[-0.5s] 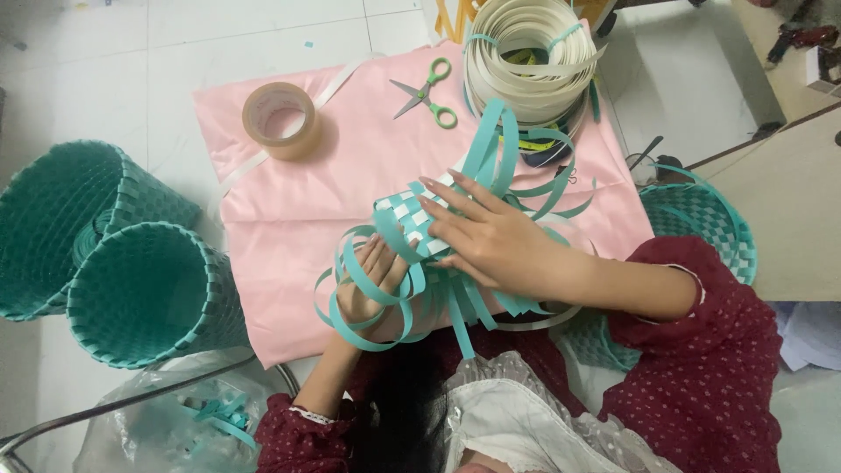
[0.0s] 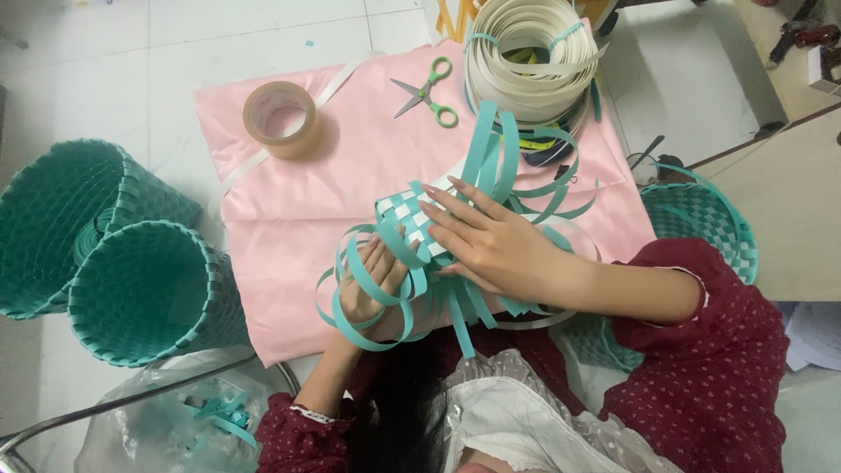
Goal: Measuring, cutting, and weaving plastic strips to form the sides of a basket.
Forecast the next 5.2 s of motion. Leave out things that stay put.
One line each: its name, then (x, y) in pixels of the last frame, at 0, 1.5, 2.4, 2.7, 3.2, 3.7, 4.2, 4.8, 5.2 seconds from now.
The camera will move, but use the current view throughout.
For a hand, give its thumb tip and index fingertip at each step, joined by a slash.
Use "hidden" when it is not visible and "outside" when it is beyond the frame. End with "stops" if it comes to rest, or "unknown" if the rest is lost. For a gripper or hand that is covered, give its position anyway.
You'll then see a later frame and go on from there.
partly woven teal and white basket with loose strip ends: (434, 239) (426, 233) (415, 208) stops
left hand: (394, 261)/(414, 247) (384, 253)/(408, 230) (372, 173)/(368, 160) (369, 171)/(368, 158) (368, 175)/(368, 159) (367, 176)/(367, 163) stops
right hand: (441, 264)/(431, 225) (425, 248)/(421, 201) (397, 151)/(402, 141) (398, 169)/(400, 144) (401, 168)/(395, 147) (396, 164)/(402, 140) (403, 159)/(403, 145) (399, 157)/(402, 154) (403, 167)/(403, 143)

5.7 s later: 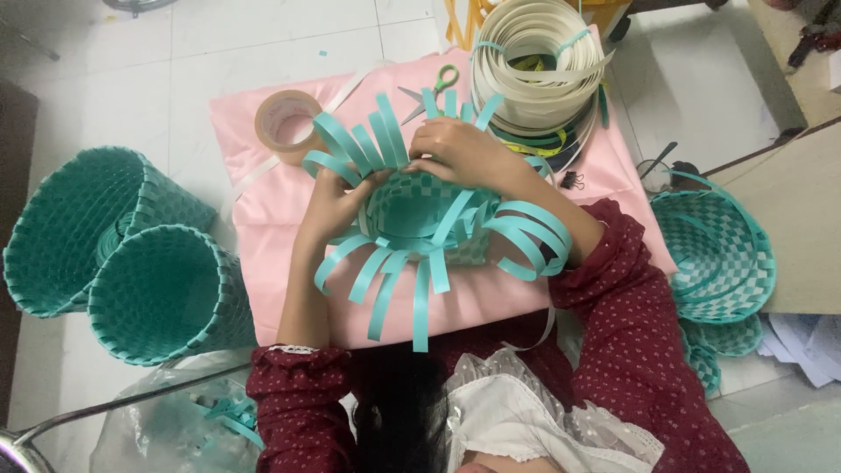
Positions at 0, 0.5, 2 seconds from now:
left hand: (384, 179)/(385, 171) (385, 178)/(386, 182) (326, 159)/(339, 156)
right hand: (416, 165)/(418, 160) (414, 163)/(416, 159) (449, 136)/(445, 122)

